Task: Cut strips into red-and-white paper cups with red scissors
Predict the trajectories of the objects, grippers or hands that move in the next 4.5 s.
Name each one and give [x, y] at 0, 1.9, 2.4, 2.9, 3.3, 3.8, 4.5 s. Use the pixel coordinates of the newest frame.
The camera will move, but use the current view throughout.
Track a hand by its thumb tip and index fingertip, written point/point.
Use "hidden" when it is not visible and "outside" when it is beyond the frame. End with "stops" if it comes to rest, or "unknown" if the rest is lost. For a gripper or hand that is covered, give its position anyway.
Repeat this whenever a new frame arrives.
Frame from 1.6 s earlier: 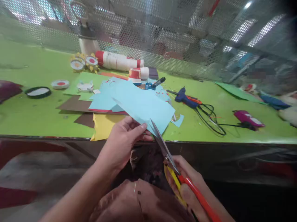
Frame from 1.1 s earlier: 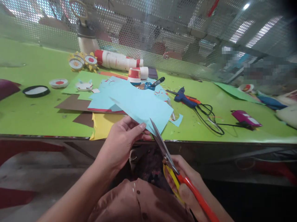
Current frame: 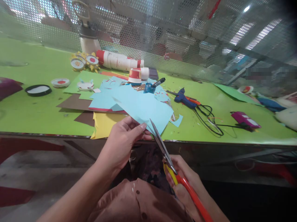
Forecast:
light blue paper sheet: [144, 107] [148, 108] [148, 108] [148, 108] [149, 109] [150, 109] [150, 112]
left hand: [151, 124]/[147, 124] [148, 120]/[149, 119] [144, 117]/[147, 115] [144, 117]/[146, 119] [145, 117]/[146, 120] [145, 121]/[144, 122] [140, 121]/[134, 126]
right hand: [175, 182]/[163, 163] [176, 184]/[162, 165] [175, 187]/[161, 168] [173, 185]/[161, 170] [170, 179]/[160, 170] [174, 187]/[160, 173] [175, 183]/[161, 172]

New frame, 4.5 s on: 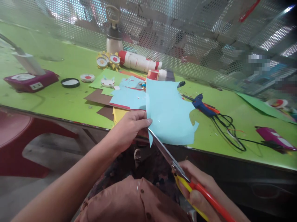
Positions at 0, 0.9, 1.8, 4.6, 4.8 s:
red and yellow scissors: [181, 173] [179, 173] [176, 174] [171, 169] [171, 170]
light blue paper sheet: [169, 113] [167, 112] [165, 116] [168, 120] [168, 121]
left hand: [158, 121]/[151, 125] [156, 120]/[154, 123] [153, 116]/[150, 121] [151, 114]/[143, 119] [150, 114]/[144, 119]
right hand: [190, 191]/[172, 176] [191, 191]/[171, 180] [184, 191]/[168, 176] [175, 187]/[164, 174] [174, 188]/[164, 176]

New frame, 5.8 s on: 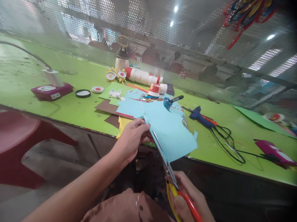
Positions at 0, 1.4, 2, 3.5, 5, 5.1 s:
red and yellow scissors: [173, 178] [175, 179] [175, 172] [175, 162] [175, 156] [175, 155]
light blue paper sheet: [169, 131] [173, 134] [174, 128] [176, 122] [174, 118] [174, 117]
left hand: [154, 125]/[147, 129] [156, 127]/[150, 129] [158, 135]/[159, 129] [160, 132]/[159, 129] [160, 128]/[159, 119] [160, 127]/[158, 117]
right hand: [175, 195]/[164, 180] [178, 188]/[164, 180] [176, 180]/[165, 174] [180, 169]/[167, 163] [177, 163]/[167, 159] [179, 162]/[168, 155]

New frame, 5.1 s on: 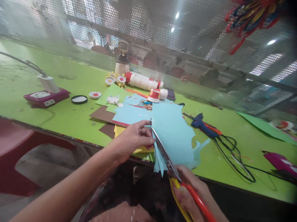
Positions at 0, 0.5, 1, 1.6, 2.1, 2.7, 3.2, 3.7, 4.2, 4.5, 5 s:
red and yellow scissors: [175, 173] [179, 163] [180, 156] [181, 145] [179, 140] [178, 142] stops
light blue paper sheet: [174, 134] [174, 131] [172, 129] [173, 125] stops
narrow light blue paper strip: hidden hidden [148, 124] [157, 129] [158, 124] [159, 120] [145, 122] [173, 110] [174, 106] [176, 107] [176, 109]
left hand: [159, 142]/[157, 128] [161, 136]/[154, 117] [148, 123]/[146, 117] [156, 118]/[152, 116] [168, 109]/[167, 107] [156, 115]/[158, 114] [143, 114]/[142, 113] [168, 102]/[163, 100] [167, 100]/[163, 101] [169, 102]/[163, 102] [169, 106]/[163, 105]
right hand: [179, 188]/[167, 174] [178, 164]/[171, 168] [174, 158]/[176, 150] [188, 150]/[179, 140] [186, 138]/[180, 130] [173, 122]/[173, 117] [162, 125]/[162, 120] [178, 105]/[171, 112] [177, 112]/[180, 109] [181, 111]/[182, 109] [182, 112]/[184, 110]

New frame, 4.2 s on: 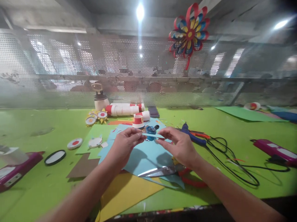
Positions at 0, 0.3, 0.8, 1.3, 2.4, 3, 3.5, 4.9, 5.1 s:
narrow light blue paper strip: [153, 136] [155, 137] [155, 139] [156, 141] [156, 151] [156, 162] [157, 158] [153, 170] [154, 171]
left hand: [145, 133]/[141, 133] [146, 135]/[142, 135] [148, 138]/[143, 137] [149, 140]/[144, 140] [158, 152]/[154, 153] [161, 160]/[156, 161] [162, 169]/[155, 166] [159, 161]/[154, 164] [159, 160]/[155, 164]
right hand: [157, 141]/[159, 137] [160, 139]/[160, 137] [161, 141]/[161, 140] [161, 143]/[161, 142] [156, 146]/[160, 151] [157, 146]/[160, 150] [159, 143]/[162, 145] [153, 148]/[156, 154] [154, 149]/[157, 155]

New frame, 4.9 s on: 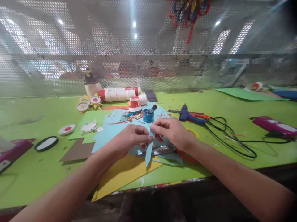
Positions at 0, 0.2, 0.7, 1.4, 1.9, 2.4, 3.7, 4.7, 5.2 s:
narrow light blue paper strip: [149, 149] [151, 150] [151, 150] [144, 146] [145, 146] [145, 144] [142, 143] [145, 152] [130, 173]
black marker with blue tip: [153, 109] [153, 109] [153, 109] [153, 109] [153, 109] [153, 109] [152, 110] [170, 96] [155, 117]
left hand: [156, 140]/[150, 144] [157, 139]/[152, 144] [155, 140]/[150, 144] [148, 133]/[144, 137] [149, 133]/[145, 138] [147, 131]/[143, 136] [146, 133]/[143, 122] [146, 142]/[147, 146] [129, 174]/[134, 177]
right hand: [149, 127]/[153, 133] [151, 128]/[154, 135] [150, 128]/[153, 134] [155, 120]/[156, 125] [154, 121]/[156, 128] [159, 114]/[160, 121] [151, 115]/[150, 106] [176, 85]/[179, 92] [157, 101]/[160, 109]

